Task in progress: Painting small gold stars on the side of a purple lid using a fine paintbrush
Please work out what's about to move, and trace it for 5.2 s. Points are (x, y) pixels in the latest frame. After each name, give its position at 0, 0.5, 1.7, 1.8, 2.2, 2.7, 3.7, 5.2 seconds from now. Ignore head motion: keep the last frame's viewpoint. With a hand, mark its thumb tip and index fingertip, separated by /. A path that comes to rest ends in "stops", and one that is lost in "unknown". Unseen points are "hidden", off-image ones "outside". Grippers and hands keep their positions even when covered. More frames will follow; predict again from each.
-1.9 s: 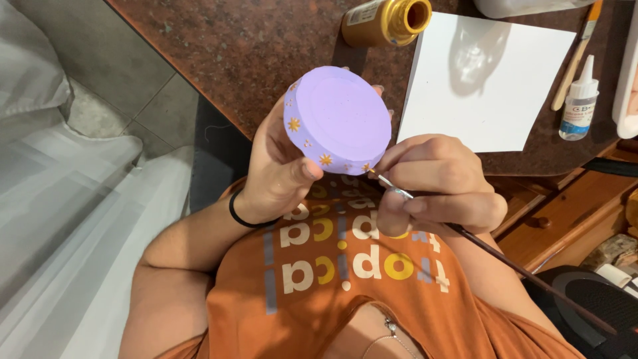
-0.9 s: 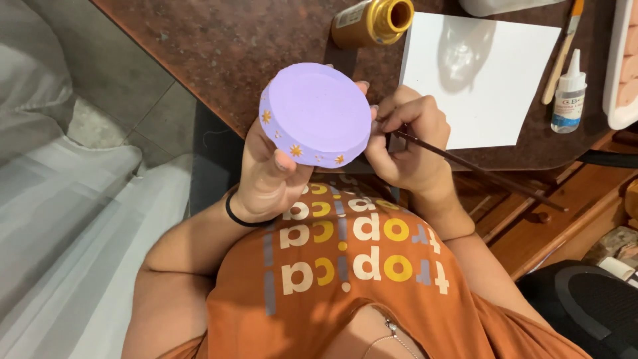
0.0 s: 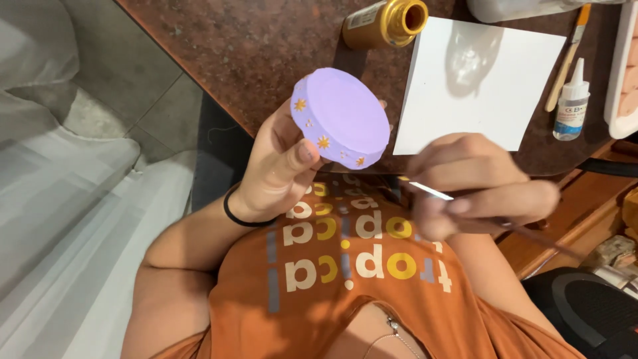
purple lid with gold stars: (340, 118) (345, 122) (344, 121) (344, 121) (344, 121) (343, 121) (342, 117) (326, 116)
fine paintbrush with dark handle: (523, 231) (500, 250) (500, 247) (500, 247) (503, 243) (501, 244) (491, 246) (558, 201)
left hand: (310, 147)/(331, 88) (318, 145)/(337, 106) (318, 148)/(335, 108) (318, 148)/(334, 105) (319, 149)/(333, 106) (317, 150)/(333, 103) (316, 145)/(330, 104) (288, 140)/(338, 94)
right hand: (429, 188)/(473, 206) (394, 193)/(432, 203) (389, 187)/(433, 201) (390, 189)/(430, 200) (393, 192)/(433, 199) (390, 186)/(432, 198) (386, 184)/(425, 200) (518, 155)/(533, 155)

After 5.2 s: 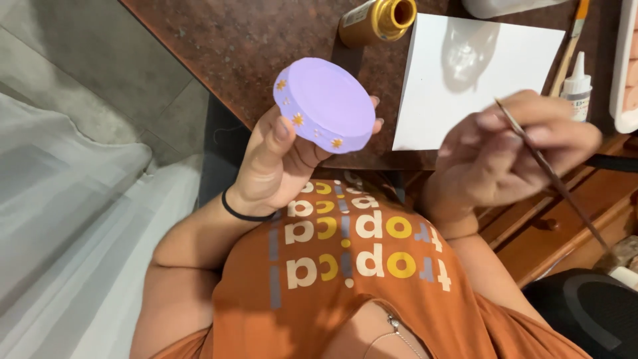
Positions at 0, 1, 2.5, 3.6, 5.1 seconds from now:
purple lid with gold stars: (324, 105) (324, 99) (331, 95) stops
fine paintbrush with dark handle: (554, 179) (457, 143) (511, 206) (517, 204) (518, 205)
left hand: (285, 126)/(337, 85) (282, 117)/(337, 75) (297, 121)/(332, 78) stops
right hand: (514, 136)/(529, 135) (397, 122)/(399, 120) (384, 148)/(427, 156) (387, 142)/(431, 156) (391, 144)/(435, 154)

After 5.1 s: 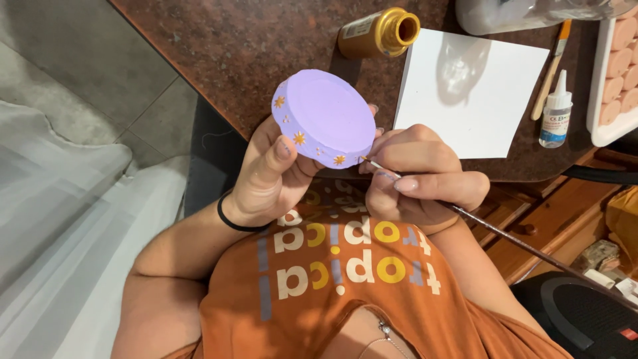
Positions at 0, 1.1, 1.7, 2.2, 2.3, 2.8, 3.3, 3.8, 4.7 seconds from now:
purple lid with gold stars: (323, 118) (324, 119) (317, 127) (349, 193) (362, 195) (420, 177) (431, 166) (393, 147) (295, 133)
fine paintbrush with dark handle: (501, 235) (501, 234) (480, 179) (444, 178) (451, 179) (469, 183) (473, 181) (463, 175) (441, 183)
left hand: (288, 144)/(324, 100) (288, 146)/(322, 101) (292, 178)/(317, 87) (359, 297)/(343, 137) (366, 301)/(351, 156) (412, 269)/(341, 183) (435, 263)/(388, 217) (426, 213)/(340, 169) (283, 179)/(267, 108)
right hand: (380, 170)/(422, 184) (382, 170)/(424, 187) (459, 137)/(455, 118) (420, 179)/(417, 134) (428, 185)/(427, 131) (466, 175)/(476, 130) (474, 175)/(484, 123) (450, 172)/(458, 121) (388, 166)/(372, 158)

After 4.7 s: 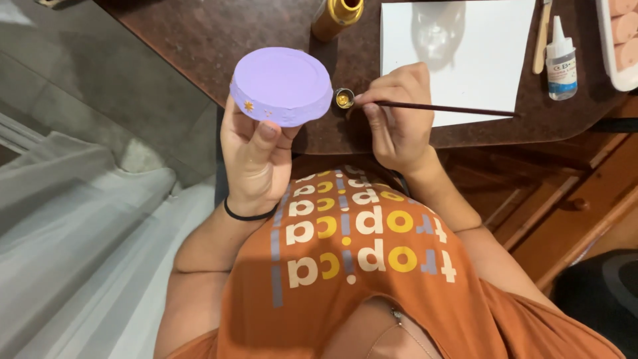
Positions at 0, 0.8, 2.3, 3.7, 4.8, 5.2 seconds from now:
fine paintbrush with dark handle: (431, 108) (462, 112) (394, 152) (396, 146) (394, 144) (390, 155)
left hand: (272, 124)/(257, 73) (276, 115)/(268, 67) (300, 122)/(249, 62) stops
right hand: (373, 100)/(360, 100) (395, 91)/(386, 87) (322, 125)/(355, 120) (319, 131)/(354, 118) (328, 129)/(354, 121) (319, 132)/(350, 124)

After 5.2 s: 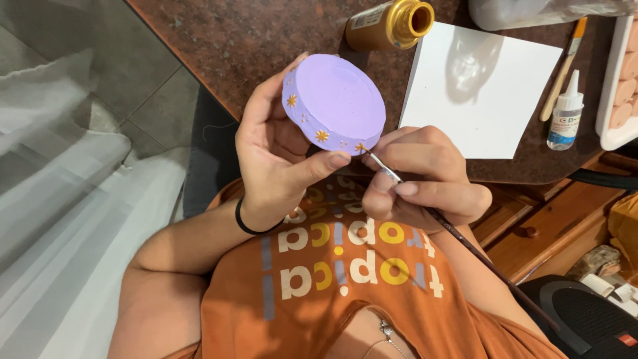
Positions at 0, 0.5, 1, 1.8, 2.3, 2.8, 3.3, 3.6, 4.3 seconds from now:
fine paintbrush with dark handle: (462, 239) (475, 235) (479, 232) (484, 223) (485, 226) (484, 223) (483, 228) (481, 228) (473, 235)
right hand: (373, 183)/(418, 190) (398, 177)/(431, 196) (384, 181)/(431, 185) (393, 167)/(432, 177) (390, 173)/(435, 181) (388, 168)/(431, 178) (387, 179)/(434, 183) (385, 179)/(430, 184) (389, 178)/(426, 190)

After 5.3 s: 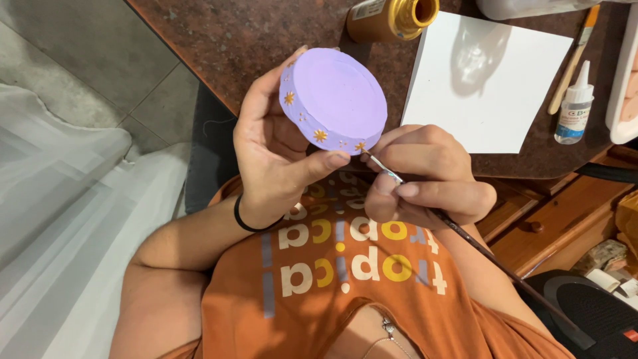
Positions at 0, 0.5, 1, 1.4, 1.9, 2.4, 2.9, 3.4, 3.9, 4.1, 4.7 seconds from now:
purple lid with gold stars: (333, 101) (332, 102) (329, 105) (311, 106) (315, 111) (333, 96) (346, 102) (332, 103) (330, 108) (334, 107) (336, 107)
fine paintbrush with dark handle: (472, 241) (477, 232) (550, 199) (467, 151) (456, 152) (558, 170) (538, 249) (504, 175) (463, 173) (470, 173) (594, 96)
left hand: (339, 158)/(291, 64) (339, 159)/(290, 65) (326, 157)/(294, 71) (294, 154)/(286, 73) (298, 163)/(293, 76) (304, 132)/(309, 69) (336, 149)/(312, 70) (313, 157)/(301, 68) (317, 159)/(302, 73) (321, 160)/(304, 71) (321, 155)/(307, 72)
right hand: (384, 176)/(423, 191) (388, 171)/(429, 186) (506, 168)/(519, 167) (397, 131)/(395, 118) (388, 128)/(386, 119) (489, 144)/(505, 152) (414, 197)/(467, 199) (450, 146)/(451, 141) (405, 138)/(401, 131) (412, 141)/(407, 135) (523, 66)/(516, 45)

